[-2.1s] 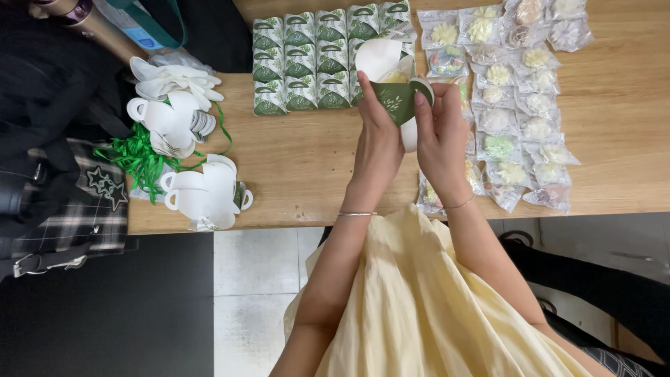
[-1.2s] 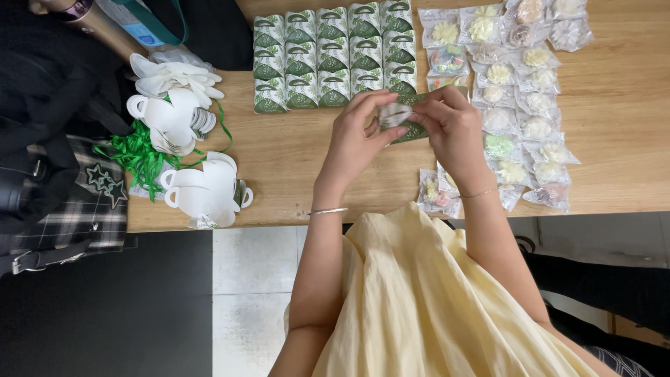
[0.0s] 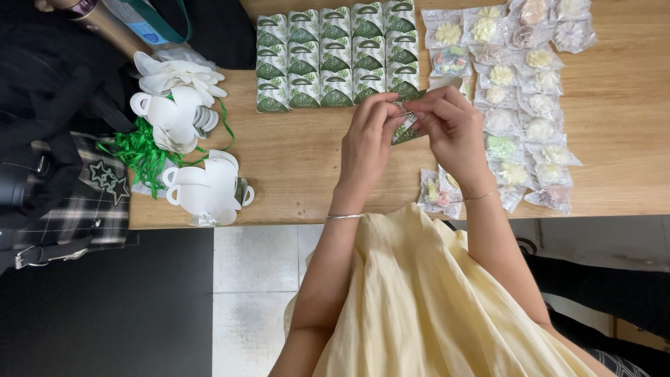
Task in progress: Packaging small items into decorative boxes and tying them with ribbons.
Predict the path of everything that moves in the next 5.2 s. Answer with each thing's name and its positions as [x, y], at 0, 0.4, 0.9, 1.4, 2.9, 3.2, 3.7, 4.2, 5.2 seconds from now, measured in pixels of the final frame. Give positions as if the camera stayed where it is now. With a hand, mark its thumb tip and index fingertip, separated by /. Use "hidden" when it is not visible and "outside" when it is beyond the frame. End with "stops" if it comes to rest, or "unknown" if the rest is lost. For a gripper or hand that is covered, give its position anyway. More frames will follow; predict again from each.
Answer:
green leaf-print gift box: [406, 121] [401, 111] [394, 117] [392, 129] [399, 117] [380, 132] [281, 128] [269, 125] [272, 127]
left hand: [401, 117]/[395, 113] [388, 110]/[383, 108] [384, 107]/[381, 101] [385, 110]/[383, 104] [374, 103]/[370, 99] [399, 158]/[358, 98] [292, 142]/[272, 115] [270, 139]/[245, 90] [251, 194]/[238, 189]
right hand: [420, 112]/[408, 105] [426, 107]/[418, 97] [421, 117]/[425, 83] [403, 119]/[399, 107] [418, 104]/[424, 101] [395, 131]/[398, 125] [407, 124]/[405, 120] [414, 128]/[413, 124] [402, 134]/[400, 129]

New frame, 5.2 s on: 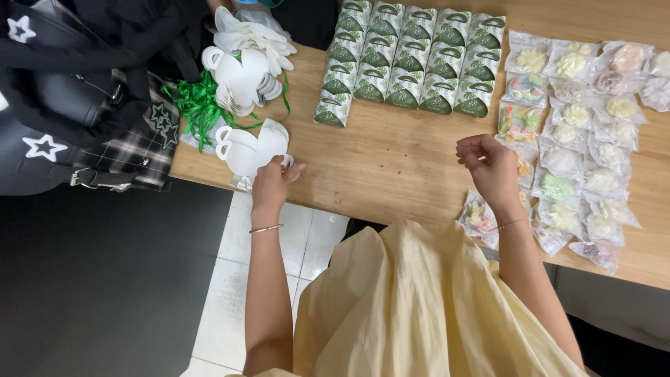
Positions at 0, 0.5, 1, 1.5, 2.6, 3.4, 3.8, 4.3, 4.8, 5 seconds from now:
green leaf-print gift box: [253, 153] [260, 151] [381, 115] [442, 162] [437, 168] [475, 165] [463, 168] [456, 184] stops
wrapped pale lilac flower: [655, 93] [655, 93] [655, 93] hidden outside [666, 126] outside [602, 135] [551, 145] [548, 145]
left hand: [296, 169]/[285, 162] [254, 147]/[247, 146] [383, 146]/[378, 130] [427, 195]/[446, 184] [397, 194]/[401, 189] [465, 175]/[467, 169] [430, 181]/[432, 176] [562, 123]/[561, 108] [526, 124]/[500, 143] [538, 153]/[527, 82]
right hand: [462, 151]/[461, 146] [470, 153]/[471, 148] [484, 156]/[482, 150] [527, 169]/[527, 165] outside outside/[653, 153] outside [583, 177]/[595, 182] [599, 134]/[601, 131] [594, 124]/[591, 129]

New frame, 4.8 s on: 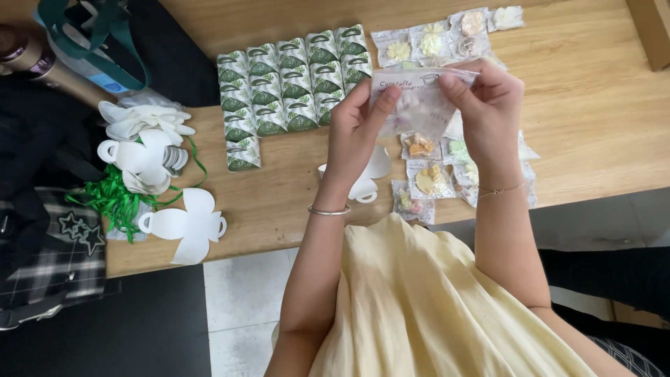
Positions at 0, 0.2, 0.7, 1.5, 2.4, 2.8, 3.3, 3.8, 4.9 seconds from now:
green leaf-print gift box: [363, 175] [363, 175] [363, 175] [363, 175] [363, 175] [363, 175] [363, 175] [363, 175] [357, 150]
wrapped pale lilac flower: [419, 102] [411, 105] [381, 122] [396, 134] [355, 100] [389, 119] [387, 112] [388, 137] [357, 144]
left hand: [393, 92]/[385, 116] [403, 114]/[370, 59] [401, 140]/[374, 75] [405, 148]/[391, 91] [355, 106]/[337, 124] [396, 132]/[380, 145] [388, 126]/[374, 146] [341, 135]/[315, 119] [366, 152]/[361, 141]
right hand: [443, 79]/[445, 76] [436, 73]/[437, 78] [391, 94]/[402, 97] [398, 104]/[384, 101] [403, 116]/[384, 87] [425, 104]/[410, 100] [427, 104]/[413, 90] [398, 128]/[393, 127] [360, 143]/[365, 135]

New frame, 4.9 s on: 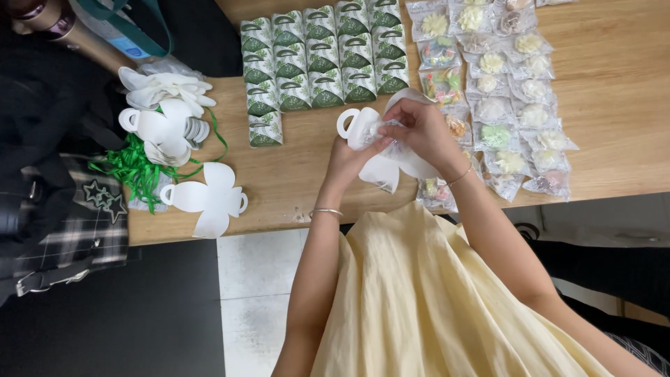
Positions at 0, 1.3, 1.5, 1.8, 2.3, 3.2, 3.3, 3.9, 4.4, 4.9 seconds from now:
green leaf-print gift box: [383, 142] hidden hidden hidden hidden [468, 138] [467, 141] [454, 149] hidden hidden
wrapped pale lilac flower: [381, 134] [394, 105] hidden hidden hidden hidden hidden hidden hidden hidden
left hand: [388, 141]/[383, 129] [376, 125]/[338, 84] [379, 131]/[342, 83] [388, 132]/[349, 86] [403, 153]/[354, 92] [404, 155]/[417, 121] [407, 156]/[420, 121] [414, 147]/[410, 143] [396, 139]/[396, 137] [379, 131]/[375, 128]
right hand: [382, 131]/[388, 123] [402, 120]/[405, 95] [401, 125]/[403, 94] [408, 122]/[407, 89] [428, 119]/[419, 96] [447, 132]/[440, 127] [445, 136]/[440, 132] [434, 147]/[422, 140] [411, 144]/[410, 126] [446, 124]/[477, 72]

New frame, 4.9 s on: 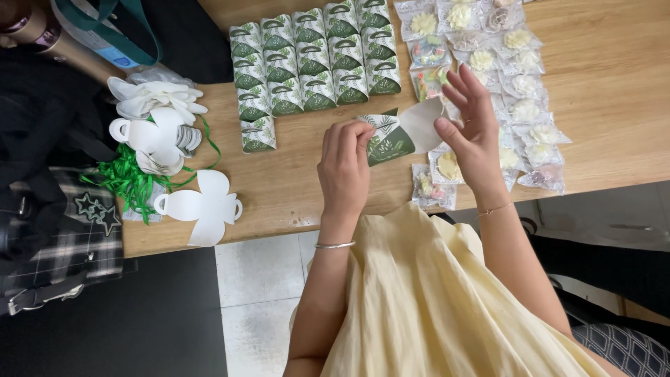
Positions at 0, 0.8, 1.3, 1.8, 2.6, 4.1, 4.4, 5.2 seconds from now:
green leaf-print gift box: [389, 137] [397, 148] [396, 141] [394, 146] [347, 162] [287, 128] [286, 129] [291, 122]
flat white petal box blank: [205, 206] [205, 206] [205, 206] [205, 206] [205, 206] [205, 206] [205, 206] [254, 198]
left hand: [369, 130]/[365, 127] [387, 138]/[375, 127] [389, 138]/[384, 146] [383, 144]/[376, 147] [341, 157]/[337, 155] [292, 131]/[240, 145] [294, 136]/[233, 142] [270, 211]/[269, 210]
right hand: [435, 120]/[462, 68] [408, 137]/[404, 129] [405, 139]/[402, 134] [404, 141]/[404, 138] [365, 162]/[362, 159] [398, 155]/[397, 150] [398, 154]/[397, 149] [466, 139]/[465, 135]

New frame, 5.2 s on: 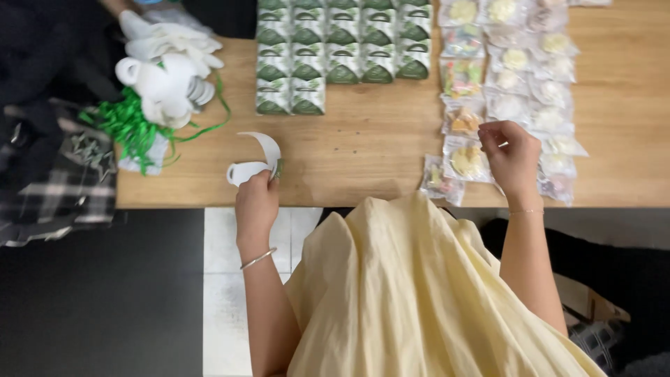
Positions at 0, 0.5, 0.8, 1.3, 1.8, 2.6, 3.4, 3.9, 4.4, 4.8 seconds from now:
flat white petal box blank: [260, 163] [401, 125] [399, 130] [401, 133] [401, 133] [401, 133] [401, 133] [381, 143] [390, 153] [393, 153]
wrapped white flower: outside outside outside outside outside [544, 37] [429, 75] [390, 146] [388, 149] [389, 153]
left hand: [274, 179]/[273, 178] [394, 161]/[402, 153] [384, 173]/[391, 161] [348, 171]/[352, 151] [329, 173]/[333, 154] [463, 86]/[450, 23] [419, 89]/[406, 79] [380, 137]/[376, 99] [387, 152]/[383, 133] [389, 150]/[381, 127]
right hand: [484, 132]/[484, 128] [533, 141]/[534, 136] [542, 126]/[542, 123] outside outside [547, 44]/[570, 22] [446, 87]/[445, 67] [398, 139]/[404, 131] [390, 142]/[397, 136] [400, 200]/[398, 161]

